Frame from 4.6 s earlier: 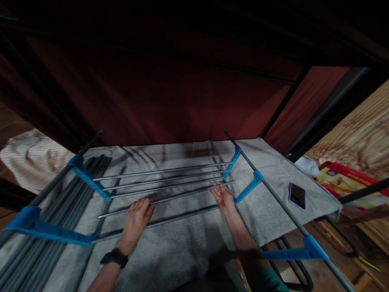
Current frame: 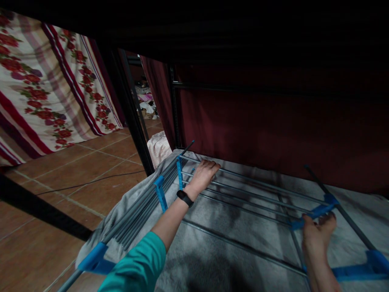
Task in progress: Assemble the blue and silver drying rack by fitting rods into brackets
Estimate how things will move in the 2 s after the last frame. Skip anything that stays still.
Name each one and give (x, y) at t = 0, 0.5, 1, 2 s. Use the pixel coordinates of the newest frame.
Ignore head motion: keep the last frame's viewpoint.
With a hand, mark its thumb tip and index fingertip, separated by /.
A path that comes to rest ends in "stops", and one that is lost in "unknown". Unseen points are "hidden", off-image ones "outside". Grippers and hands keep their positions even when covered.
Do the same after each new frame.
left hand: (216, 173)/(220, 170) (207, 169)/(219, 156) (194, 156)/(186, 157) (193, 160)/(187, 164)

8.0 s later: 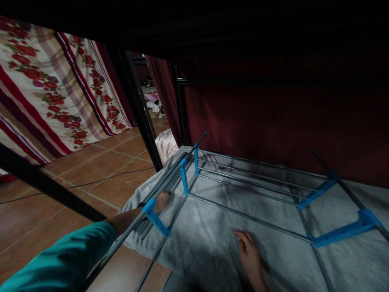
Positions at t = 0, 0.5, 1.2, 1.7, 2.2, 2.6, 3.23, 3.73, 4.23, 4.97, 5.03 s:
silver metal rod: hidden hidden (242, 173) (237, 207) (239, 227) (237, 225) (240, 228) (239, 227) (245, 228) stops
right hand: (241, 242)/(234, 236) (241, 243)/(233, 235) (242, 243)/(233, 235) (253, 231)/(250, 227) (278, 224)/(277, 217) (292, 237)/(289, 231) (282, 243)/(284, 243) (284, 243)/(284, 242) (289, 246)/(290, 247) (286, 244)/(287, 245) (285, 243)/(286, 245)

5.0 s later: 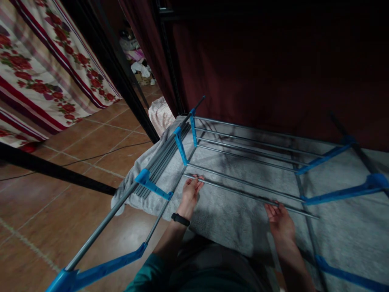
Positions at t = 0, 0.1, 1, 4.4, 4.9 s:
silver metal rod: (238, 192) (239, 193) (229, 187) (223, 180) (231, 186)
left hand: (198, 178)/(196, 178) (200, 178)/(198, 179) (214, 184)/(211, 184) (214, 179)/(211, 180) (216, 182)/(212, 185)

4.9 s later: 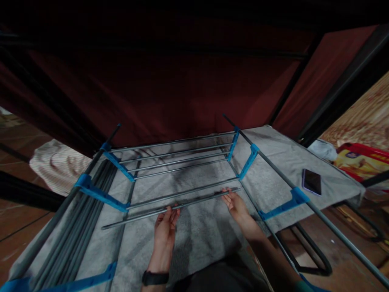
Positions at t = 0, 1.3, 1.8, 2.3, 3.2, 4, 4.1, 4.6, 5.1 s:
silver metal rod: (185, 204) (188, 205) (187, 206) (182, 205) (151, 178) (185, 203) (185, 204) (190, 208) (190, 207)
left hand: (170, 209)/(166, 216) (146, 218)/(146, 216) (124, 223)/(126, 219) (143, 210)/(145, 209) (177, 194)/(175, 186) (172, 216)/(183, 204) (173, 218)/(184, 205) (174, 218)/(184, 210) (160, 220)/(166, 215)

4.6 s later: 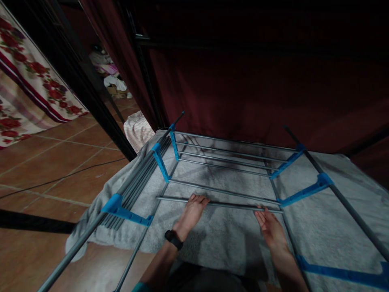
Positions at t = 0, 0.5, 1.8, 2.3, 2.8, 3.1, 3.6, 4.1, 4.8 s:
left hand: (202, 206)/(212, 204) (190, 201)/(196, 199) (173, 193)/(169, 189) (170, 190)/(160, 190) (171, 192)/(163, 194) (170, 192)/(163, 196) (170, 192)/(165, 196) (172, 192)/(170, 193) (181, 192)/(179, 195)
right hand: (266, 211)/(267, 213) (269, 211)/(270, 211) (276, 209)/(277, 214) (277, 208)/(277, 215) (274, 209)/(275, 211) (275, 207)/(275, 210) (276, 206)/(275, 208) (274, 208)/(276, 210) (271, 213)/(273, 212)

